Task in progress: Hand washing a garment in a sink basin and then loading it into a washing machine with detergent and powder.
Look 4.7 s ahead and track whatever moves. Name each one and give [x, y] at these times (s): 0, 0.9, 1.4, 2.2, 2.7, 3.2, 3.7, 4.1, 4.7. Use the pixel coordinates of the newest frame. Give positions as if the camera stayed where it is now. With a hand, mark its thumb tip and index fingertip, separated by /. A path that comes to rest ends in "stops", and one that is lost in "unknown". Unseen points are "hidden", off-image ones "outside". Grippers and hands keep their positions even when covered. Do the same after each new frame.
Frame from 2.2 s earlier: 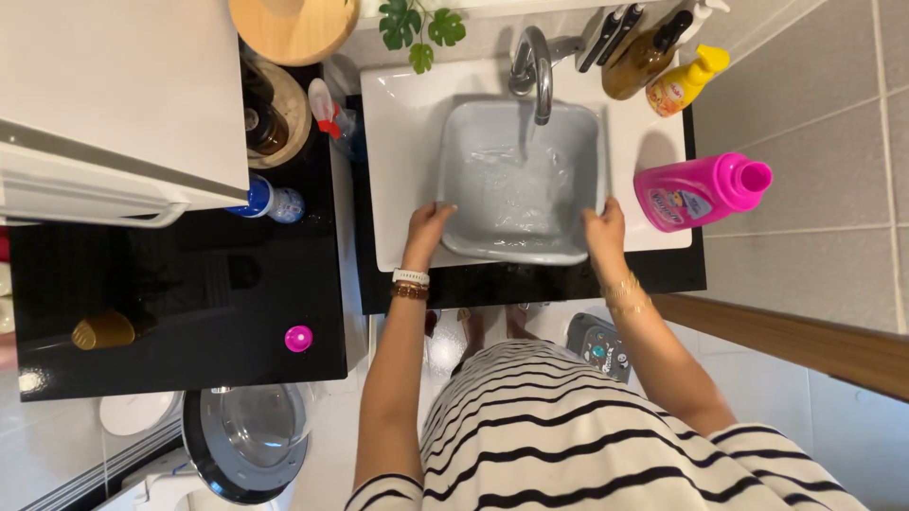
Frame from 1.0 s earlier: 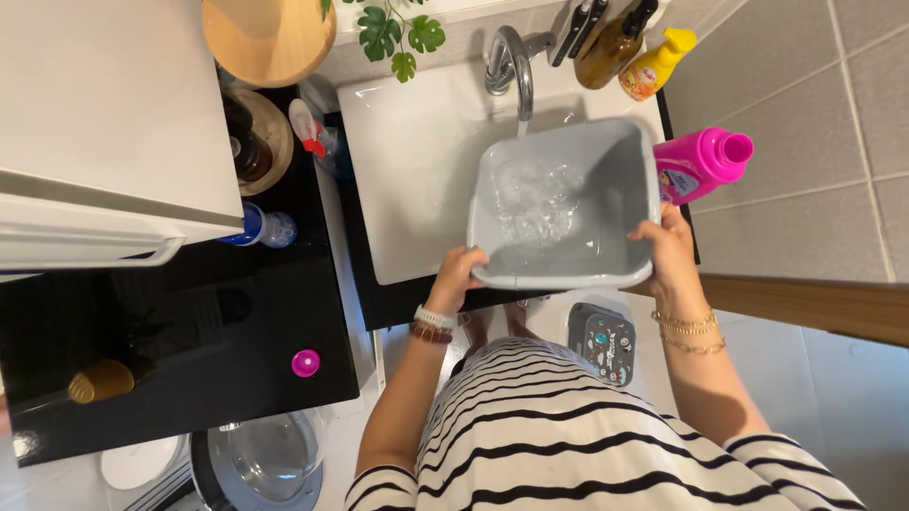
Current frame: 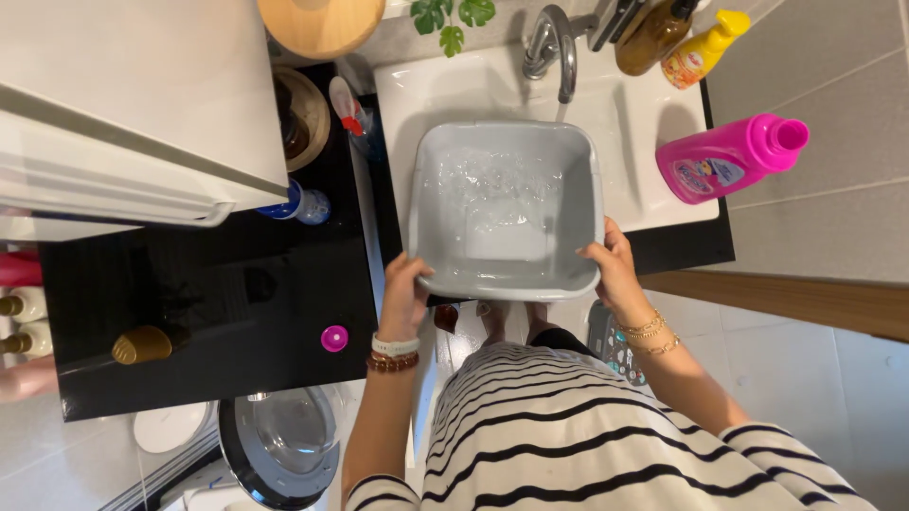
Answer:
grey plastic basin: [506, 210] [417, 448] outside outside outside outside outside outside outside
left hand: [425, 265]/[420, 261] outside outside outside outside/[291, 504] outside/[304, 510] outside outside outside
right hand: [582, 251]/[581, 227] [505, 387]/[468, 367] outside outside outside outside outside outside outside

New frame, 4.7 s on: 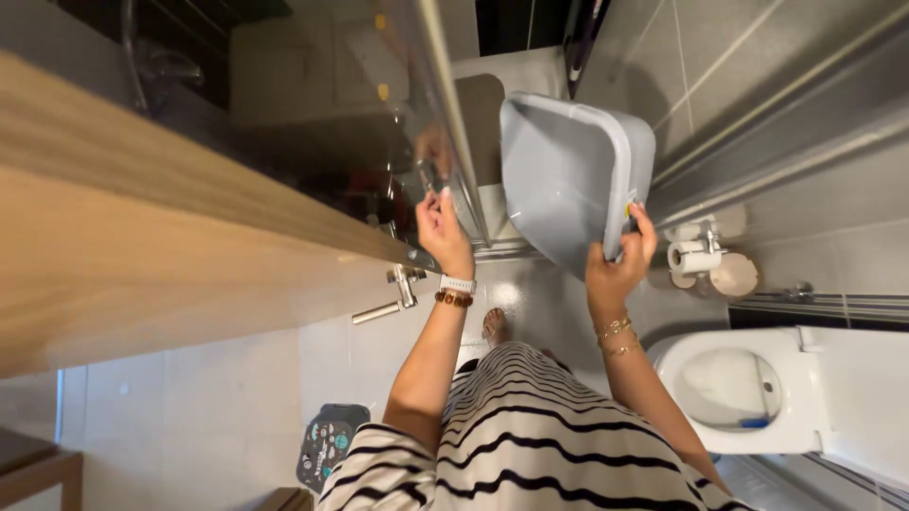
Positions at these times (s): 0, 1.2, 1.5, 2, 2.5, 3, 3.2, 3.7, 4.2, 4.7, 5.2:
grey plastic basin: [574, 182] [402, 162] [372, 185] [368, 192] [372, 185] [372, 185] [372, 185] [372, 185] [372, 185] [372, 185] hidden
glass sliding shower door: [362, 135] [335, 366] [347, 362] [340, 332] [277, 357] [338, 91] [318, 74] [426, 108] [488, 94] [517, 159] hidden
left hand: [450, 196]/[444, 193] [495, 212]/[465, 198] [490, 201]/[458, 189] [482, 190]/[448, 174] [503, 212]/[475, 185] [469, 249]/[438, 232] [454, 233]/[429, 216] [490, 197]/[483, 178] [537, 190]/[532, 173] [631, 317]/[636, 283] outside
right hand: [603, 240]/[613, 247] [442, 162]/[449, 165] [404, 194]/[408, 192] [407, 201]/[407, 197] [482, 154]/[475, 150] [382, 210]/[383, 203] [381, 199]/[389, 208] [483, 176]/[491, 178] [534, 187]/[548, 171] [682, 362]/[706, 359] outside

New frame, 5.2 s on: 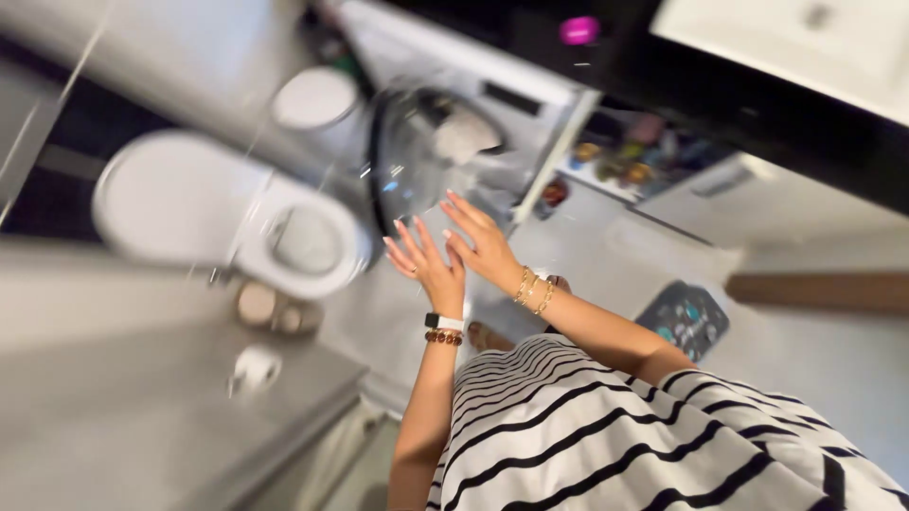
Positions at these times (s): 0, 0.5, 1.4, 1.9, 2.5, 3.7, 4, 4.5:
left hand: [451, 241]/[419, 219] [612, 161]/[612, 116] [673, 55]/[669, 36] [787, 17]/[786, 26] [849, 8]/[839, 26] [819, 2]/[806, 23] [787, 23]/[793, 37] outside/[828, 19]
right hand: [449, 236]/[444, 203] [669, 128]/[671, 109] [766, 52]/[766, 55] outside [858, 5]/[837, 9] [826, 15]/[786, 16] [802, 11]/[778, 37] outside

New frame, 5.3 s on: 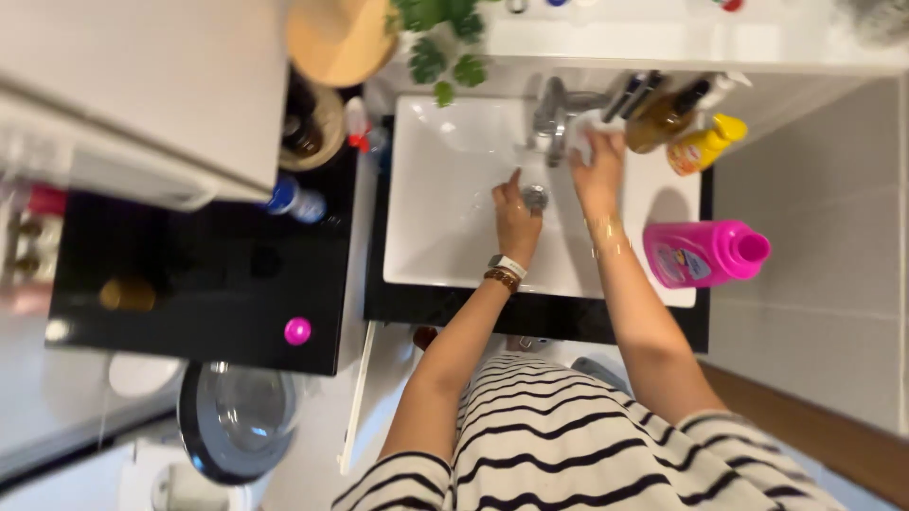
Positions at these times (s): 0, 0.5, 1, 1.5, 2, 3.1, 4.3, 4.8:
bright pink detergent bottle: [700, 253] [700, 253] [700, 253] [700, 253] [700, 253] [700, 253] [591, 321] [384, 478]
small pink bottle cap: [297, 331] [297, 331] [297, 331] [297, 331] [297, 331] [584, 313] [608, 326] outside
left hand: [536, 208]/[516, 169] [545, 213]/[537, 219] [579, 212]/[588, 213] [536, 263]/[492, 215] [394, 341]/[367, 332] [498, 351]/[487, 317] [616, 338]/[592, 290] [407, 491]/[373, 461]
right hand: [574, 152]/[583, 131] [546, 210]/[542, 208] [556, 221]/[547, 234] [544, 237]/[549, 210] [349, 322]/[343, 304] [566, 321]/[600, 319] [608, 340]/[613, 301] outside

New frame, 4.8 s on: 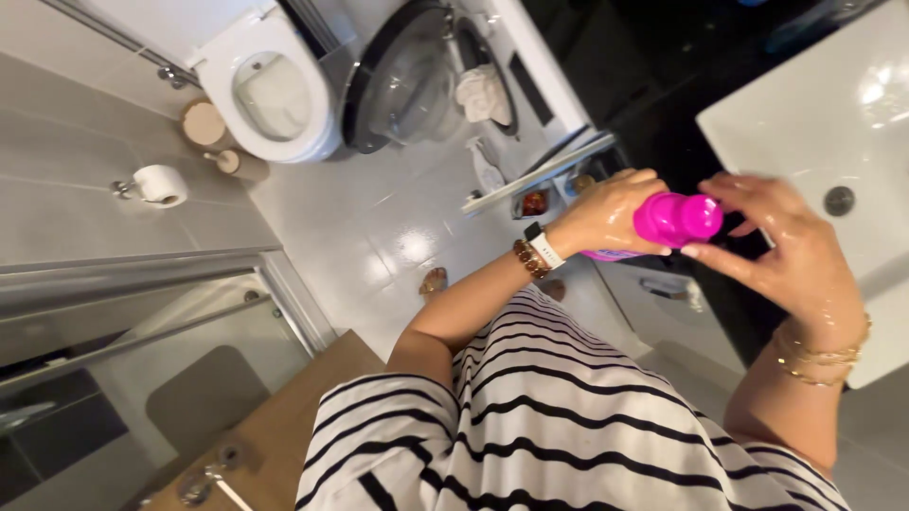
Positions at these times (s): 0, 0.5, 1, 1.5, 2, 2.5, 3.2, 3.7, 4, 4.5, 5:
bright pink detergent bottle: [642, 230] [459, 238] [402, 211] [410, 149] [431, 42] outside outside outside outside outside outside
small pink bottle cap: [699, 216] [455, 230] [398, 191] [405, 103] outside outside hidden hidden hidden hidden hidden
left hand: [668, 256]/[667, 207] [468, 265]/[457, 222] [412, 222]/[397, 192] [426, 144]/[415, 115] [443, 22]/outside outside outside outside outside outside outside
right hand: [687, 245]/[708, 189] [437, 241]/[450, 204] [383, 203]/[397, 176] [385, 105]/[415, 85] outside outside outside outside outside outside outside

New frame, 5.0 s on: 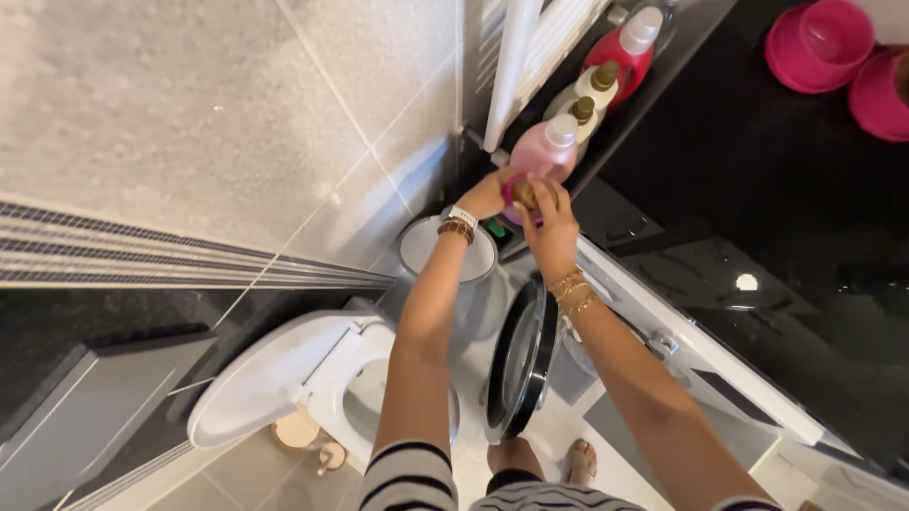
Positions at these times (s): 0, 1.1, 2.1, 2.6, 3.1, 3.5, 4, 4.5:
gold measuring cap: [527, 193] [514, 167] hidden hidden hidden hidden hidden hidden
bundle of white laundry: [586, 324] [586, 324] [599, 270] [605, 259] [605, 252] [617, 263] stops
left hand: [518, 193]/[527, 173] [583, 404]/[577, 384] [605, 273]/[604, 262] [605, 276]/[585, 260] [635, 285]/[637, 280] [629, 275]/[626, 274] [603, 314]/[602, 305] [592, 329]/[590, 319]
right hand: [517, 199]/[533, 170] [594, 385]/[584, 381] [625, 288]/[633, 280] [634, 280]/[637, 277] [635, 325]/[637, 317] [610, 309]/[613, 303] [604, 277]/[609, 273] [596, 282]/[607, 278]

